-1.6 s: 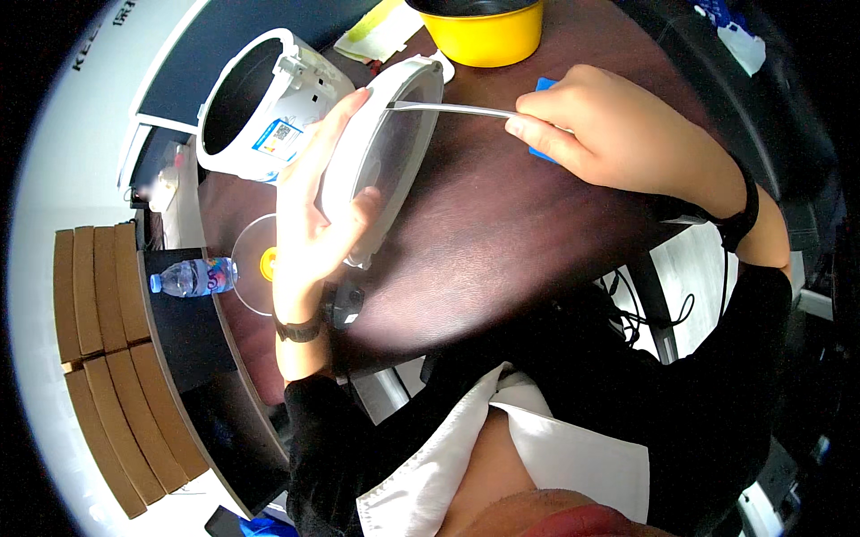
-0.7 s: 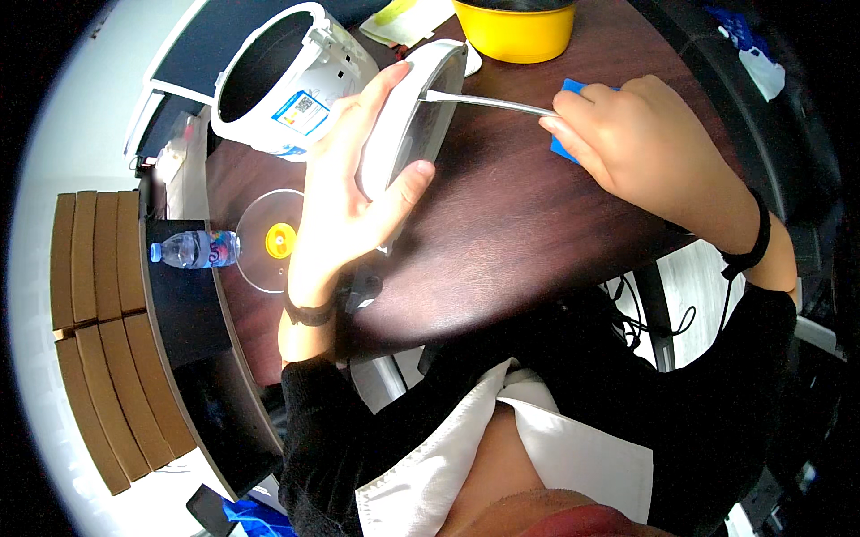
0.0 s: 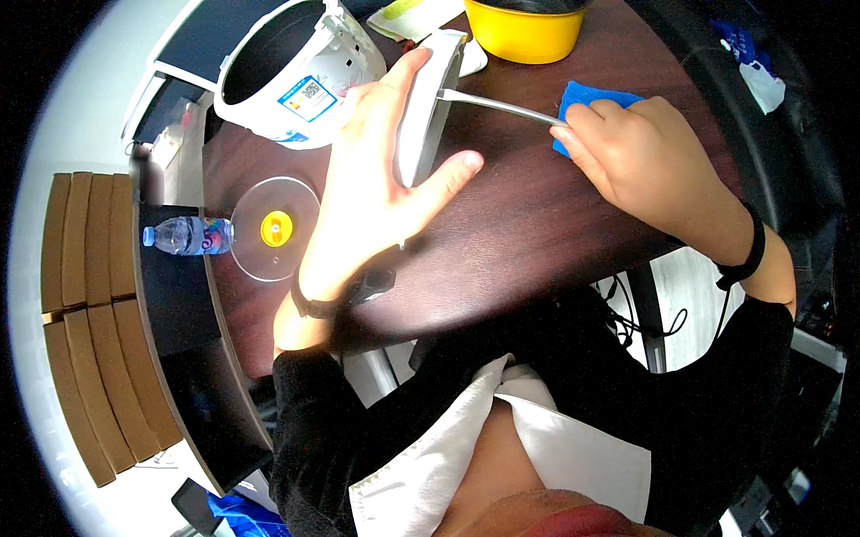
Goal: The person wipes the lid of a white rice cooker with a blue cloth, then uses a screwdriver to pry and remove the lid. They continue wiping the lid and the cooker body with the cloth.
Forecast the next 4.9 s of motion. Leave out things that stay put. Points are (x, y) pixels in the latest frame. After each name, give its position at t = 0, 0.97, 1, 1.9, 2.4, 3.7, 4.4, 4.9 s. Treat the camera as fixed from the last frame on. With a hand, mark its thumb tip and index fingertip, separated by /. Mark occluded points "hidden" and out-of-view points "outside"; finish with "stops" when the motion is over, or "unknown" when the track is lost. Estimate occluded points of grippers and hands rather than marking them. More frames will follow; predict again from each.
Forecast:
white rice cooker lid: (427, 114) (440, 109) (441, 110) (440, 110) (442, 105) (438, 100) (478, 109) (505, 116)
flathead screwdriver with grey-white handle: (546, 118) (548, 110) (549, 110) (565, 108) (582, 111) (585, 113) (624, 117) (656, 128)
left hand: (473, 160)/(427, 53) (477, 155)/(437, 52) (477, 154)/(439, 51) (476, 154)/(443, 49) (460, 146)/(444, 46) (443, 142)/(432, 38) (482, 151)/(477, 50) (511, 159)/(514, 61)
right hand: (559, 138)/(593, 141) (561, 126)/(603, 147) (563, 125)/(607, 148) (573, 130)/(607, 127) (582, 140)/(590, 139) (607, 164)/(633, 166) (649, 164)/(649, 116) (690, 173)/(682, 121)

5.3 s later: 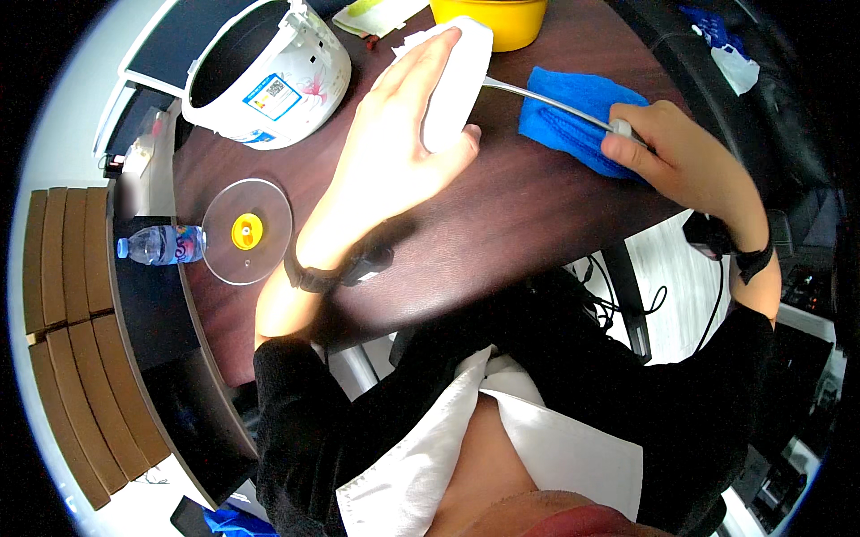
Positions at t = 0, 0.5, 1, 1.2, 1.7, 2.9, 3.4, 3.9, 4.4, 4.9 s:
white rice cooker lid: (453, 91) (459, 95) (444, 114) (446, 109) (457, 113) (453, 112) (418, 100) (391, 94) (373, 98) (384, 100)
flathead screwdriver with grey-white handle: (591, 119) (584, 122) (591, 120) (593, 124) (610, 131) (612, 122) (565, 110) (539, 72) (524, 58) (531, 68)
left hand: (464, 132)/(457, 33) (464, 138)/(464, 41) (423, 84)/(420, 53) (425, 67)/(396, 37) (434, 72)/(421, 83) (429, 73)/(413, 80) (421, 78)/(418, 64) (367, 73)/(367, 61) (363, 101)/(352, 63) (382, 92)/(373, 61)
right hand: (600, 149)/(625, 144) (597, 136)/(637, 171) (598, 134)/(630, 154) (601, 140)/(630, 149) (616, 145)/(645, 157) (615, 129)/(660, 150) (574, 135)/(602, 128) (553, 89)/(588, 85) (533, 86)/(571, 72) (543, 91)/(598, 123)

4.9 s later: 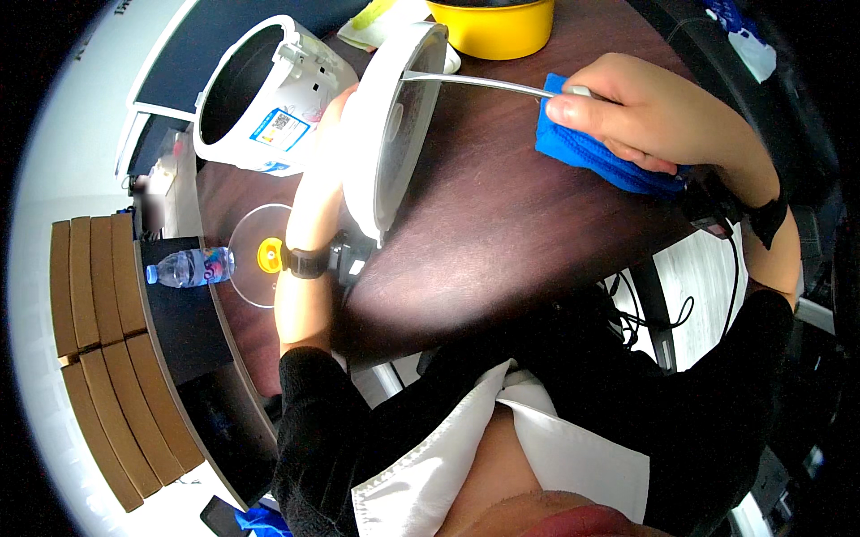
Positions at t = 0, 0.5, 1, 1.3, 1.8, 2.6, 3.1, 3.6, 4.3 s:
white rice cooker lid: (392, 129) (400, 134) (392, 102) (404, 95) (414, 99) (408, 98) (409, 87) (437, 72) (451, 77)
flathead screwdriver with grey-white handle: (540, 91) (550, 87) (527, 75) (548, 72) (559, 62) (531, 67) (537, 59) (607, 34) (606, 94)
left hand: (388, 124)/(377, 86) (397, 103)/(398, 103) (404, 156)/(346, 94) (380, 127)/(361, 72) (380, 121)/(371, 70) (385, 112)/(359, 63) (383, 97)/(360, 45) (445, 99)/(405, 37) (463, 109)/(432, 48)
right hand: (555, 118)/(616, 149) (561, 104)/(596, 94) (538, 91)/(577, 114) (554, 97)/(596, 101) (559, 84)/(607, 80) (542, 90)/(583, 93) (536, 63)/(608, 117) (604, 49)/(701, 92) (604, 104)/(672, 131)

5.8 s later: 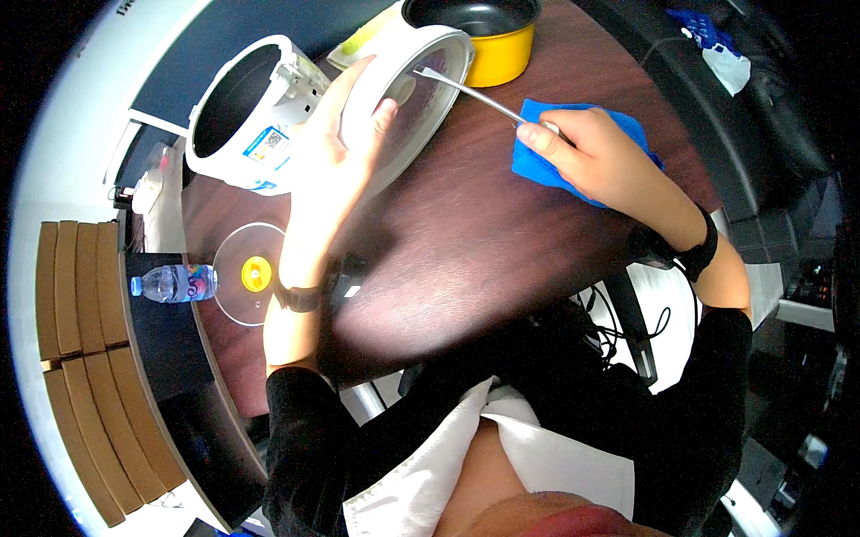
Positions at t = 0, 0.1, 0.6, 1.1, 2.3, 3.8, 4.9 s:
white rice cooker lid: (406, 105) (407, 106) (397, 126) (401, 141) (346, 139) (360, 137) (361, 134)
flathead screwdriver with grey-white handle: (517, 118) (510, 120) (508, 112) (461, 35) (472, 102) (495, 112) (503, 111)
left hand: (393, 104)/(370, 64) (396, 106)/(371, 66) (374, 103)/(348, 68) (367, 166)/(356, 96) (301, 125)/(285, 112) (321, 130)/(295, 109) (326, 134)/(298, 109)
right hand: (516, 135)/(562, 160) (507, 135)/(553, 159) (502, 131)/(545, 150) (440, 80)/(456, 58) (477, 113)/(486, 127) (501, 101)/(510, 148) (500, 91)/(507, 143)

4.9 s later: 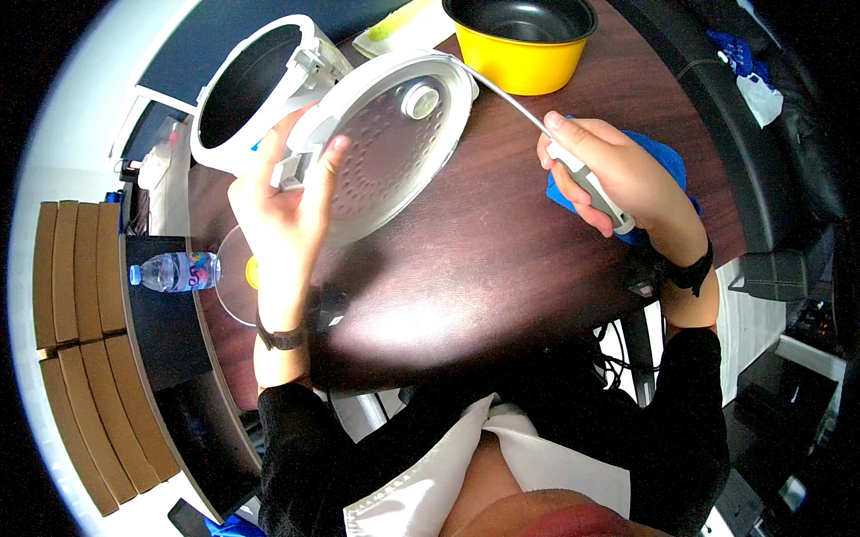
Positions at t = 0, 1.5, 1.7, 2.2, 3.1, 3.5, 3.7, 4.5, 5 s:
white rice cooker lid: (384, 142) (325, 135) (325, 140) (323, 143) (329, 133) (330, 131) (338, 132) (341, 136) (340, 142)
flathead screwdriver with grey-white handle: (548, 134) (490, 83) (469, 65) (462, 55) (467, 65) (471, 66) (484, 58) (495, 36) (490, 47)
left hand: (343, 140)/(312, 107) (272, 166)/(275, 111) (272, 165)/(275, 112) (275, 163)/(274, 110) (288, 169)/(279, 105) (297, 172)/(284, 106) (304, 175)/(291, 106) (303, 188)/(277, 120) (320, 204)/(293, 121)
right hand: (549, 112)/(547, 169) (465, 71)/(498, 106) (462, 67)/(501, 96) (460, 62)/(497, 86) (453, 75)/(474, 75) (458, 81)/(486, 96) (472, 71)/(489, 75) (496, 47)/(518, 49) (504, 75)/(517, 68)

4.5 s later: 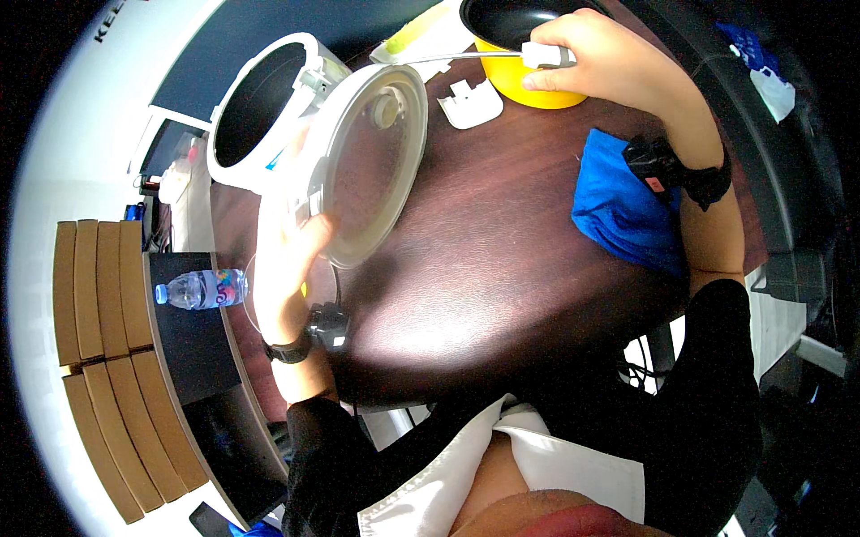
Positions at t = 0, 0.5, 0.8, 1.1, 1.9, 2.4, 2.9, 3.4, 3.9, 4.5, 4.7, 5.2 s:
flathead screwdriver with grey-white handle: (513, 54) (508, 63) (508, 49) (497, 45) (514, 59) (518, 63) (512, 56) (517, 68) (541, 48) (513, 67) (499, 75) (487, 84)
left hand: (331, 219)/(298, 147) (349, 234)/(316, 149) (355, 233)/(315, 152) (343, 231)/(310, 149) (359, 241)/(323, 147) (362, 244)/(320, 145) (363, 241)/(327, 146) (356, 235)/(322, 143) (307, 212)/(283, 153) (309, 206)/(288, 156) (322, 217)/(300, 145) (337, 212)/(313, 134)
right hand: (516, 66)/(537, 65) (525, 92)/(536, 84) (531, 58)/(547, 47) (514, 50)/(529, 39) (533, 78)/(548, 78) (533, 77)/(553, 80) (537, 66)/(551, 61) (527, 89)/(543, 95) (547, 66)/(558, 65) (524, 79)/(542, 79) (512, 100)/(539, 102) (484, 116)/(511, 117)

